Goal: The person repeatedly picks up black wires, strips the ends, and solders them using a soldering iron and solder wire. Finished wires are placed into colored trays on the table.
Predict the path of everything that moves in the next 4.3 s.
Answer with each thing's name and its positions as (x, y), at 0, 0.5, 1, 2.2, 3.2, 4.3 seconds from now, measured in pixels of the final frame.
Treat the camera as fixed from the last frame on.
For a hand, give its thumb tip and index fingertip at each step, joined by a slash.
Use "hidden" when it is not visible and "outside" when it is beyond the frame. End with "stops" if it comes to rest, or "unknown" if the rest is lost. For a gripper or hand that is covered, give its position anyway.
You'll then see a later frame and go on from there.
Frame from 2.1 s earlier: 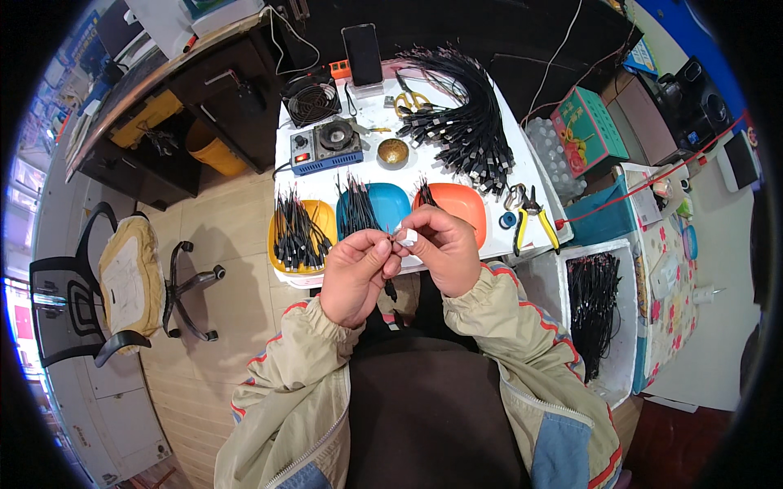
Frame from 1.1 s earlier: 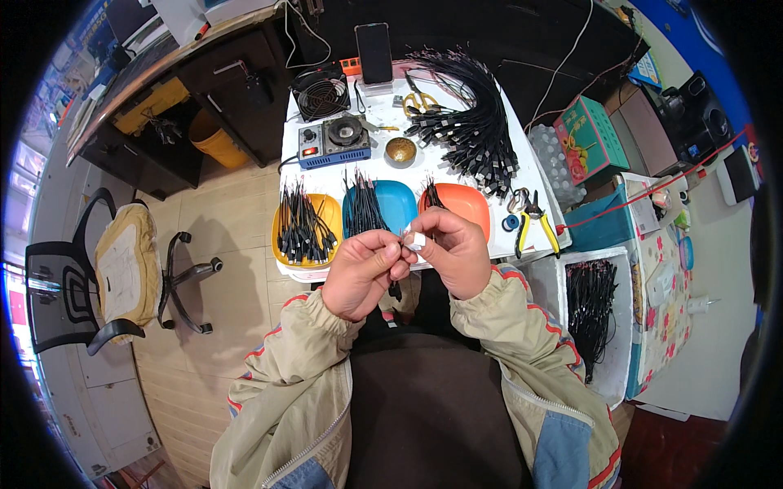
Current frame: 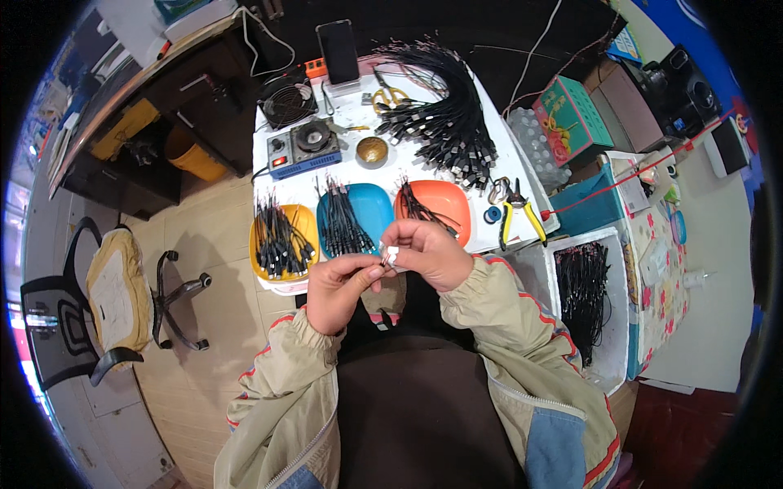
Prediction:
bunch of black connector cables: (377, 267) (376, 253) (373, 256) (384, 243) (389, 279) (382, 243)
short black connector cable: hidden (412, 212) (411, 213) (399, 229) (395, 269) hidden
left hand: (379, 271)/(387, 265) (376, 246)/(383, 244) (366, 229)/(376, 226) (389, 235)/(393, 230) (400, 251)/(412, 252) (381, 242)/(389, 243)
right hand: (388, 256)/(382, 250) (422, 207)/(426, 200) (418, 211)/(421, 204) (407, 232)/(406, 220) (417, 239)/(407, 229) (459, 101)/(468, 109)

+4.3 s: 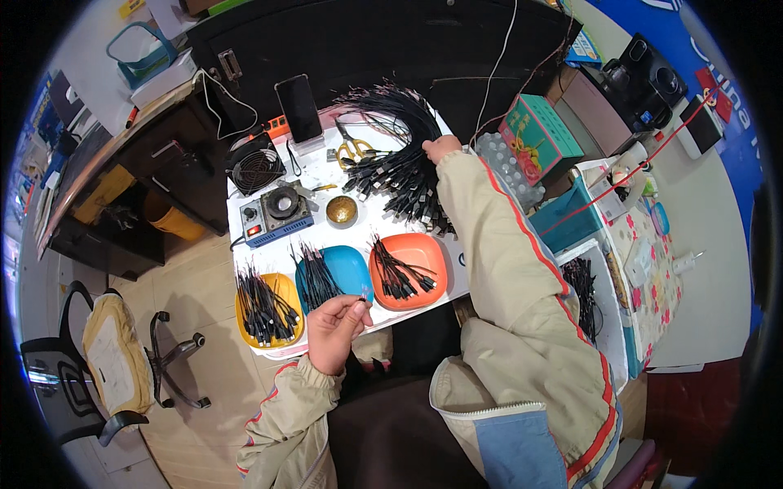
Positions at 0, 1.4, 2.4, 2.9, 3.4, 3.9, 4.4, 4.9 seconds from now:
bunch of black connector cables: (361, 306) (360, 388) (371, 383) (376, 383) (382, 376) (388, 396) (385, 380) (390, 383)
long black USB cable: (423, 144) (378, 353) hidden hidden hidden hidden hidden hidden
left hand: (360, 305)/(368, 304) (354, 372)/(365, 363) (370, 381)/(381, 375) (377, 388)/(385, 380) (380, 383)/(387, 378) (383, 399)/(392, 401) (377, 388)/(382, 379) (379, 396)/(385, 384)
right hand: (423, 142)/(433, 149) (394, 349)/(389, 336) (386, 373)/(378, 366) (383, 369)/(369, 360) (395, 357)/(398, 358) (413, 390)/(398, 386) (405, 377)/(401, 372) (408, 382)/(405, 376)

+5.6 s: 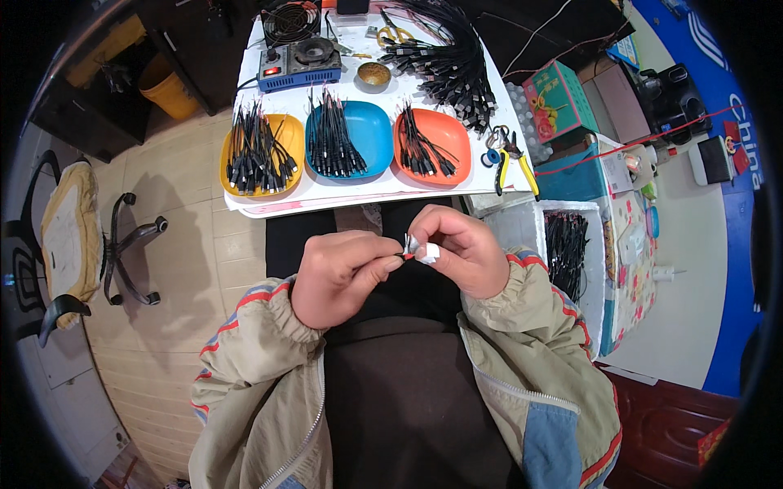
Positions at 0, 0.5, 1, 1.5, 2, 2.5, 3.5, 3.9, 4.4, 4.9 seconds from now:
bunch of black connector cables: (399, 257) (394, 262) (386, 262) (394, 260) (390, 263) (392, 261) (396, 209) (361, 71) (360, 84) (357, 80)
left hand: (394, 262)/(396, 254) (385, 264)/(391, 259) (377, 262)/(387, 261) (389, 263)/(392, 255) unknown
right hand: (415, 267)/(415, 244) (428, 252)/(429, 242) (409, 267)/(411, 247) (414, 255)/(403, 249) (414, 261)/(413, 252) (412, 260)/(419, 246) (420, 214)/(419, 195) (407, 202)/(403, 202) stops

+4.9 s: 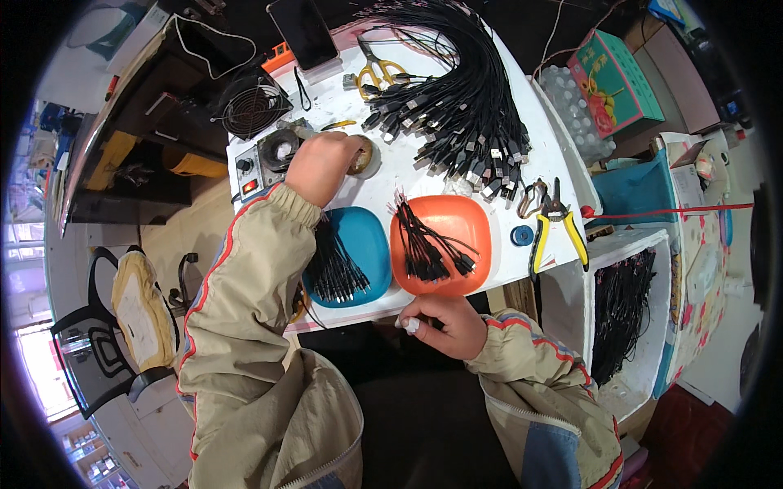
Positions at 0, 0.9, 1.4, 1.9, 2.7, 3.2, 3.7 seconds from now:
bunch of black connector cables: (344, 164) (263, 153) (269, 152) (296, 229) (694, 318) (613, 287) hidden
left hand: (349, 158)/(350, 153) (272, 152)/(270, 150) (274, 149)/(273, 148) (310, 231)/(307, 221) (392, 331)/(400, 311) (293, 284)/(288, 275) (263, 266)/(261, 266)
right hand: (410, 327)/(405, 321) (407, 330)/(403, 326) (406, 326)/(402, 321) (388, 333)/(384, 315) (675, 356)/(678, 351) (613, 277)/(618, 272) (356, 233)/(362, 226)

